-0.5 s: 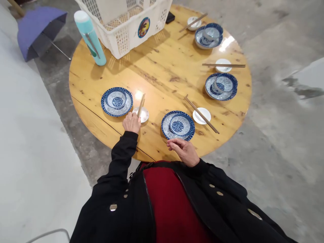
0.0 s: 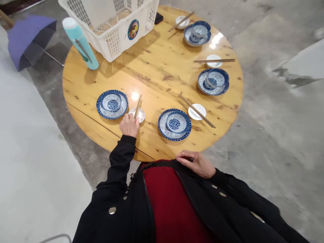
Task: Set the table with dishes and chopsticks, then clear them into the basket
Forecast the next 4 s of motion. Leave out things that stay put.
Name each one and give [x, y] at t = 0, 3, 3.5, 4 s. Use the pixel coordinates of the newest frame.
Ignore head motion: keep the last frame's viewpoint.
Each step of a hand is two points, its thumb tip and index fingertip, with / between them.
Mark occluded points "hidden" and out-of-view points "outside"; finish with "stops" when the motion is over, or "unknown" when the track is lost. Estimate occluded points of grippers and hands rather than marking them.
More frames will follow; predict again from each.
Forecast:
brown wooden chopsticks: [138, 107] [201, 86] [143, 109] [130, 103]
left hand: [137, 119]/[133, 117] [222, 109]/[211, 110] [143, 125]/[132, 124] [139, 124]/[134, 127]

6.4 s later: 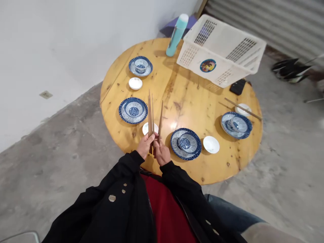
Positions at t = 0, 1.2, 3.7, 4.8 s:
brown wooden chopsticks: [151, 122] [173, 120] [160, 130] [209, 137]
brown wooden chopsticks: [243, 109] [243, 109] [243, 109] [282, 93]
left hand: [156, 134]/[156, 136] [160, 141]/[160, 141] [168, 135]/[164, 139] [194, 142]/[191, 149]
right hand: [153, 141]/[151, 142] [164, 115]/[163, 116] [200, 128]/[199, 122] [274, 100]/[266, 104]

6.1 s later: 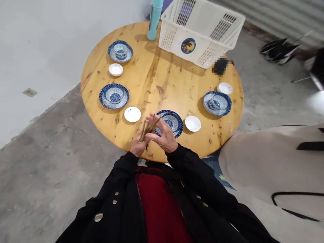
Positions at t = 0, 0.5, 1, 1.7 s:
right hand: [145, 134]/[147, 115] [134, 130]/[132, 132] [141, 132]/[142, 115] [177, 143]/[206, 131]

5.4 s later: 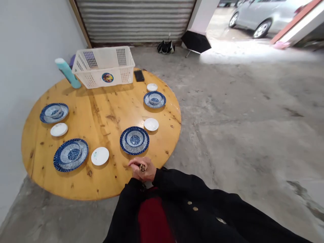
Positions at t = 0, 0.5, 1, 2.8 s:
brown wooden chopsticks: [143, 168] [157, 138] [179, 125] [184, 61]
right hand: [130, 167]/[130, 168] [148, 146]/[147, 149] [178, 124]/[175, 129] [183, 63]/[182, 70]

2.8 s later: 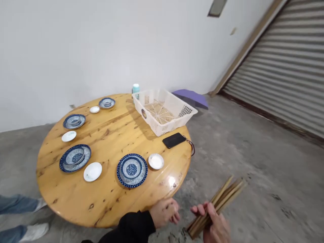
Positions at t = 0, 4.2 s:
brown wooden chopsticks: [217, 206] [173, 114]
left hand: [178, 203]/[179, 210] [172, 145]/[170, 147]
right hand: [202, 201]/[199, 206] [174, 119]/[177, 117]

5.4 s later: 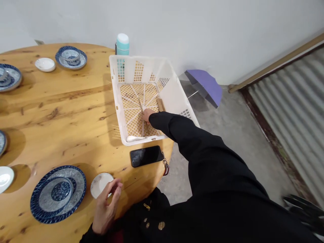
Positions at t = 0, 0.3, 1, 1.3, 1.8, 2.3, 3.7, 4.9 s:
left hand: [120, 187]/[121, 182] [121, 187]/[122, 182] [121, 189]/[123, 184] [121, 191]/[122, 185] [124, 207]/[128, 198] [124, 229]/[126, 217] outside outside

